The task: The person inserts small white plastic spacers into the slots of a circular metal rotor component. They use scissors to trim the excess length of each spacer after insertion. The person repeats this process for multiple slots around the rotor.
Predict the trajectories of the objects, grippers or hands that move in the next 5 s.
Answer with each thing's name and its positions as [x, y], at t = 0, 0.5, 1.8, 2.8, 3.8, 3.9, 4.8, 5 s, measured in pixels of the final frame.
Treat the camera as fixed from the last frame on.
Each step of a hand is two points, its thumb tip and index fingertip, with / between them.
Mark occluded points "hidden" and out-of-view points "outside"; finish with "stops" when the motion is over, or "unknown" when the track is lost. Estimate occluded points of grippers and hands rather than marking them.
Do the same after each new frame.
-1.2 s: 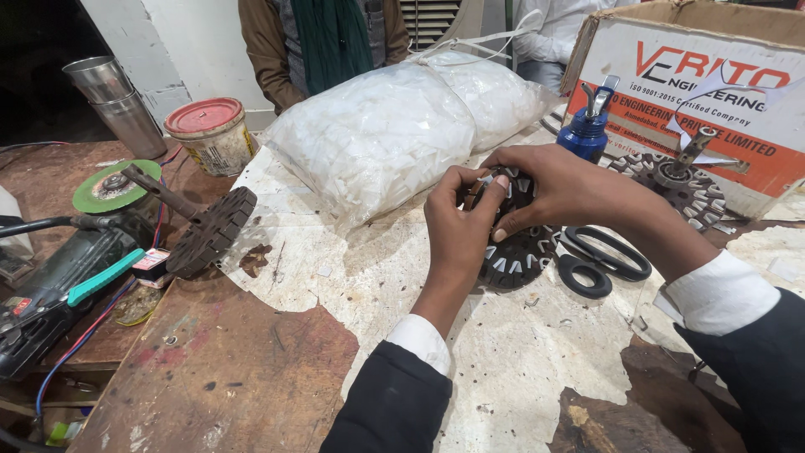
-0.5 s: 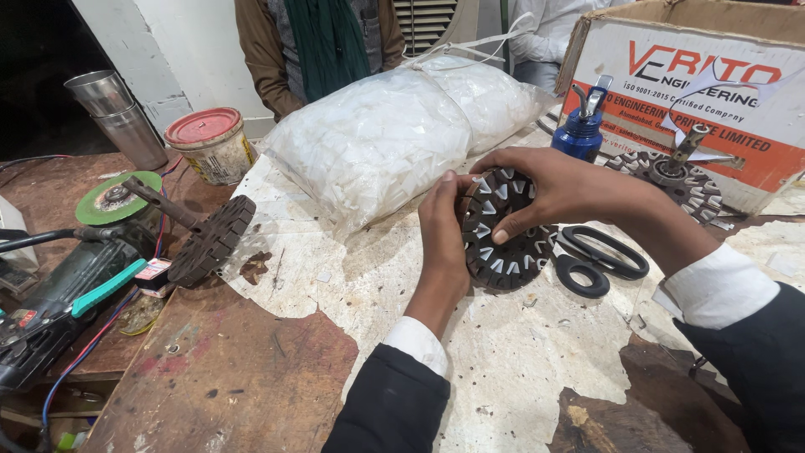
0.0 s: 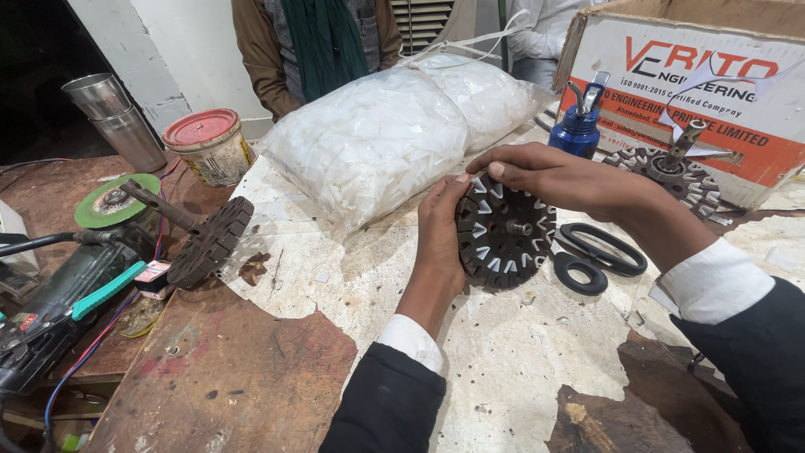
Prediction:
slotted metal rotor with shaft and white spacers: [506, 229] [519, 224] [534, 213] [429, 182] [439, 180] [436, 182] [429, 186] [428, 186]
large black-handled scissors: [576, 250] [576, 250] [583, 198] [487, 157] [511, 144] [510, 160] stops
left hand: [464, 175]/[472, 185] [505, 183]/[482, 200] [548, 208]/[525, 207] [444, 168]/[426, 176] [456, 167]/[443, 161] [449, 166]/[442, 162] [443, 165]/[439, 163] [442, 166]/[438, 165]
right hand: [490, 169]/[474, 164] [510, 193]/[492, 163] [581, 200]/[559, 195] [536, 208]/[496, 153] [502, 209]/[506, 112] [524, 229]/[520, 130] [531, 243]/[532, 144] [539, 233]/[537, 144]

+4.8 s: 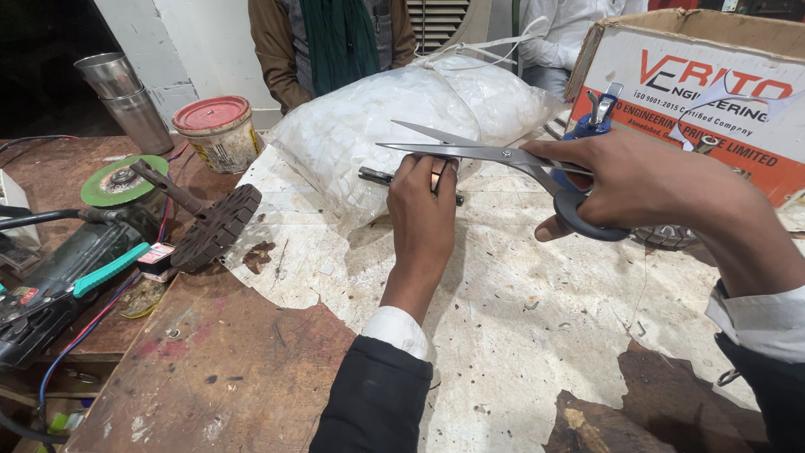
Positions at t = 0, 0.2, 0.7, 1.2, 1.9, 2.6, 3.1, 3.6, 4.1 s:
slotted metal rotor with shaft and white spacers: [435, 185] [434, 185] [446, 184] [445, 185] [470, 191] [479, 190] [463, 184] [501, 227] [502, 240]
large black-handled scissors: [522, 159] [521, 157] [530, 161] [537, 158] [547, 166] [533, 164] [531, 160] [586, 240] [574, 265]
left hand: [450, 164]/[446, 162] [449, 165]/[445, 164] [461, 171]/[455, 173] [460, 171]/[455, 163] [486, 184]/[479, 188] [492, 186]/[482, 169] [477, 174]/[468, 157] [489, 177]/[492, 185] [469, 182]/[491, 186]
right hand: [534, 246]/[540, 148] [543, 237]/[545, 149] [545, 255]/[560, 162] [571, 241]/[568, 156] [565, 261]/[582, 167] [556, 239]/[563, 167] [538, 229]/[545, 169] [589, 287]/[576, 228] [502, 168]/[478, 167]

